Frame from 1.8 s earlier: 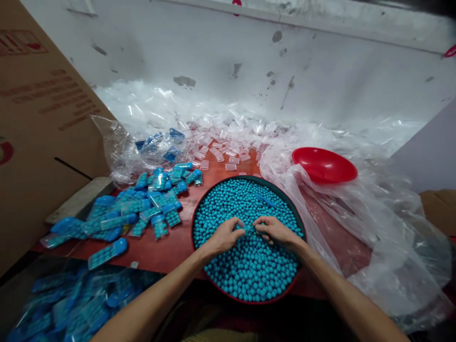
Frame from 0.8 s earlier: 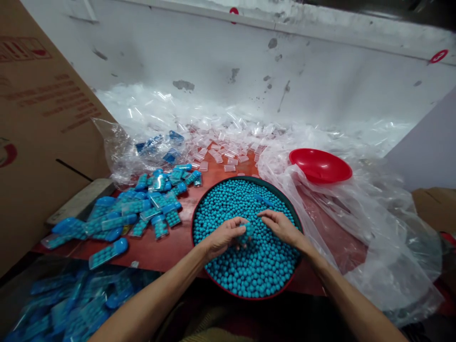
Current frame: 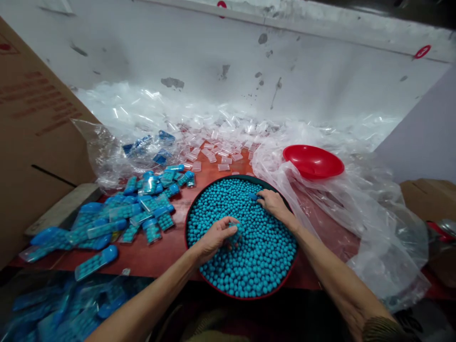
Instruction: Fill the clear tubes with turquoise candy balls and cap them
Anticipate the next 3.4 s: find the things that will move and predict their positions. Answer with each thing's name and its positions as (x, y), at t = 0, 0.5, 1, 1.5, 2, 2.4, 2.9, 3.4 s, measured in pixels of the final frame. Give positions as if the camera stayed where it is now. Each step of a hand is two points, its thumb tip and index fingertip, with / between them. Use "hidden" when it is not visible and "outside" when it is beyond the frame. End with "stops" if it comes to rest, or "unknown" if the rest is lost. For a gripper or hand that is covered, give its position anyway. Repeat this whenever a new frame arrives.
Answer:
clear tube of turquoise candy: (236, 234) (236, 229) (236, 231) (239, 235) (239, 236) (242, 235) (241, 240) (202, 216)
blue plastic cap: (256, 198) (237, 216) (238, 220) (241, 224) (242, 223) (244, 225) (240, 227) (206, 208)
left hand: (239, 226)/(237, 224) (242, 223)/(241, 217) (245, 226)/(244, 212) (246, 232)/(246, 217) (244, 229)/(243, 220) (247, 232)/(244, 213) (250, 231)/(248, 226) (208, 213)/(206, 205)
right hand: (259, 200)/(257, 197) (247, 222)/(239, 219) (250, 227)/(245, 232) (253, 233)/(248, 238) (254, 235)/(246, 221) (251, 221)/(249, 210) (236, 255)/(242, 217) (244, 242)/(246, 212)

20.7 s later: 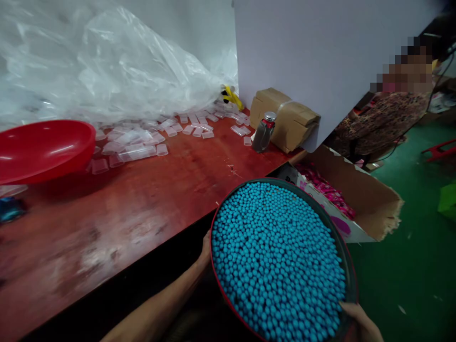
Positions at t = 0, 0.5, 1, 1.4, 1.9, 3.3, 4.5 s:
round red candy tin: (282, 264) (292, 284) (277, 236) (267, 212) (269, 221) (180, 188) (162, 190)
clear plastic bag: (285, 174) (270, 216) (297, 243) (269, 224) (266, 238) (276, 234) hidden
right hand: (338, 301)/(328, 286) (340, 315)/(332, 308) (300, 232)/(307, 232) (281, 224)/(293, 208) (278, 228)/(292, 213) (233, 186)/(231, 180) unknown

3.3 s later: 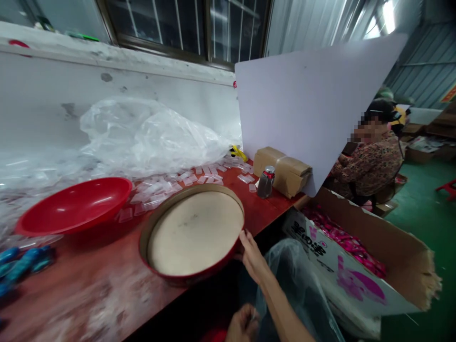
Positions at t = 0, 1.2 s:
round red candy tin: (193, 234) (177, 236)
left hand: (264, 321)/(256, 322) (130, 274)/(109, 290)

